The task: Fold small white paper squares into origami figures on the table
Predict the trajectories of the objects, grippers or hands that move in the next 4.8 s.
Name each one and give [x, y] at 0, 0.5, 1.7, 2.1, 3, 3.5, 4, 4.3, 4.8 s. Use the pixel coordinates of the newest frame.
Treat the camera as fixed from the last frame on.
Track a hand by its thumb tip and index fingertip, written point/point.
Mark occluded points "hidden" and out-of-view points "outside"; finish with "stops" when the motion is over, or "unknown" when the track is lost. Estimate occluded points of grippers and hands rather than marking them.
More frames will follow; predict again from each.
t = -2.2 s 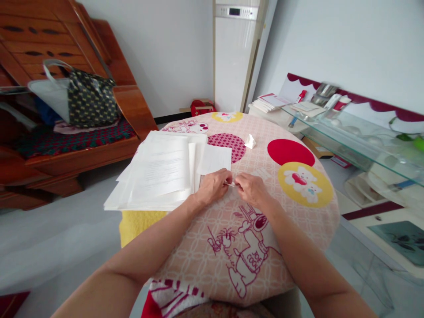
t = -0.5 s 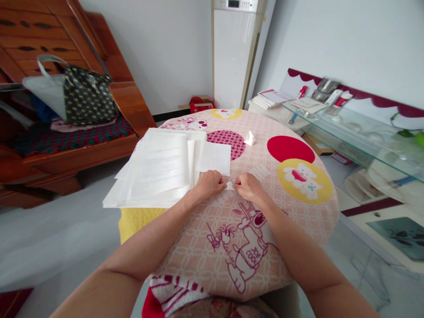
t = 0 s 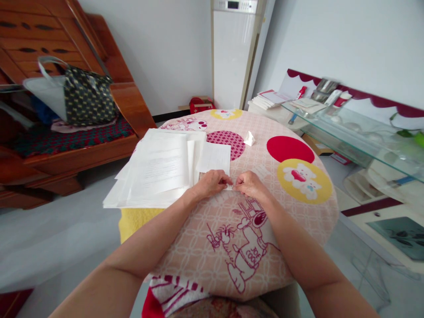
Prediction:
small white origami figure: [231, 187] [231, 187] [232, 180] [232, 179] [233, 177] [233, 177] [234, 187] stops
left hand: [223, 185]/[231, 185] [223, 186]/[231, 184] [232, 187]/[227, 189] [231, 188]/[229, 189] [235, 183]/[231, 186] [234, 183]/[229, 187] [230, 185]/[232, 176] [229, 179]/[230, 181] [231, 190]/[233, 184]
right hand: [233, 188]/[236, 190] [239, 190]/[239, 189] [232, 184]/[238, 190] [233, 182]/[239, 189] [235, 180]/[242, 186] [234, 180]/[244, 188] [239, 183]/[237, 179] [244, 179]/[239, 179] [237, 183]/[236, 186]

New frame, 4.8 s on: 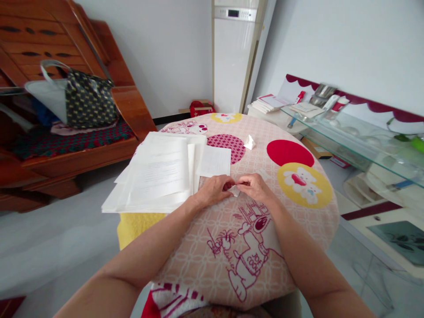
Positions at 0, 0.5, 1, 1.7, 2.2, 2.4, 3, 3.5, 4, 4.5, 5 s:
small white origami figure: [235, 191] [235, 192] [234, 191] [236, 189] [233, 188] [232, 188] [233, 181] [234, 178] [233, 178] stops
left hand: [232, 194]/[234, 188] [233, 187]/[233, 187] [229, 185]/[230, 187] [226, 188]/[229, 187] [223, 189]/[225, 190] [221, 191]/[224, 191] [230, 182]/[229, 180] [229, 184]/[231, 178] [229, 183]/[231, 175] [222, 179]/[226, 173] [218, 178]/[224, 166]
right hand: [238, 187]/[236, 190] [239, 185]/[239, 191] [237, 186]/[240, 193] [246, 184]/[241, 185] unknown

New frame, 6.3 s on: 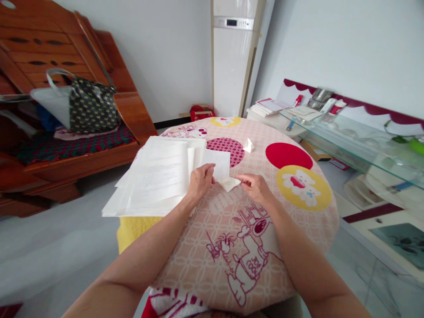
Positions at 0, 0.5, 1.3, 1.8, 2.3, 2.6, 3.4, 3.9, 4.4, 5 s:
small white origami figure: [229, 184] [230, 181] [263, 146] [259, 145] stops
small white paper square: [215, 163] [215, 163] [215, 163] [215, 163] [215, 163] [214, 164] [219, 162] [228, 174] [231, 176] [233, 182]
left hand: [212, 168]/[216, 166] [213, 172]/[217, 166] [217, 176]/[221, 171] [217, 178]/[221, 174] [219, 182]/[222, 183] [220, 183]/[221, 179] [220, 168]/[219, 168] [216, 181]/[223, 166] unknown
right hand: [244, 184]/[233, 179] [242, 186]/[233, 183] [269, 155]/[264, 154] [265, 151]/[261, 151] [246, 172]/[243, 171] [238, 179]/[235, 183] [238, 179]/[230, 169] [248, 179]/[240, 178] [249, 183]/[249, 188] [247, 185]/[247, 187]

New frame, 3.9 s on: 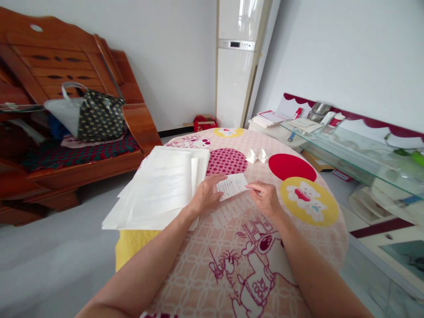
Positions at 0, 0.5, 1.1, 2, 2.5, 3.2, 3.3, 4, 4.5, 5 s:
small white paper square: [232, 185] [235, 188] [237, 194] stops
right hand: [252, 191]/[244, 189] [253, 195]/[254, 200] [251, 197]/[251, 199] [250, 200]/[247, 186] [248, 196]/[246, 193] stops

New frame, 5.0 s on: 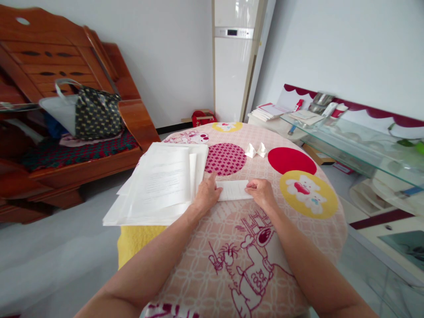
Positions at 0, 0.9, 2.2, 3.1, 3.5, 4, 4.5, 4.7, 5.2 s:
left hand: [219, 188]/[217, 173] [230, 197]/[236, 191] [231, 199]/[237, 190] [227, 200]/[233, 188] [215, 200]/[232, 190] [225, 207]/[232, 188] [224, 192]/[230, 189] [229, 192]/[232, 192] [231, 198]/[234, 200]
right hand: [247, 189]/[245, 188] [248, 189]/[247, 188] [250, 200]/[248, 201] [240, 199]/[239, 199] [240, 199]/[239, 199] [233, 202]/[231, 201] [240, 195]/[237, 197] [247, 191]/[241, 193] [247, 196]/[246, 198]

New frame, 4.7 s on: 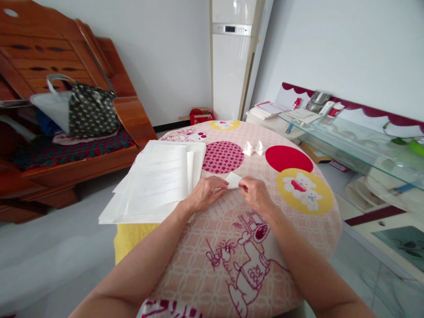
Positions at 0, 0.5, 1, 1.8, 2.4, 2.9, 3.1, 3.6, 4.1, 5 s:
small white paper square: [231, 181] [232, 187] [231, 188] [232, 189] [232, 189] [232, 189] [232, 189] [233, 189] [234, 189] [231, 187]
left hand: [226, 190]/[229, 190] [228, 196]/[232, 197] [223, 187]/[225, 178] [221, 186]/[221, 173] [221, 185]/[221, 172] [221, 185]/[220, 172] [221, 185]/[220, 173] [221, 185]/[229, 185] [229, 191]/[232, 184] [228, 191]/[232, 184]
right hand: [244, 189]/[238, 191] [245, 193]/[243, 195] [241, 190]/[240, 191] [242, 192]/[240, 191] [241, 192]/[240, 189] [242, 191]/[239, 188] [242, 191]/[239, 188] [242, 191]/[239, 188] [242, 191]/[240, 189] [236, 195]/[233, 195]

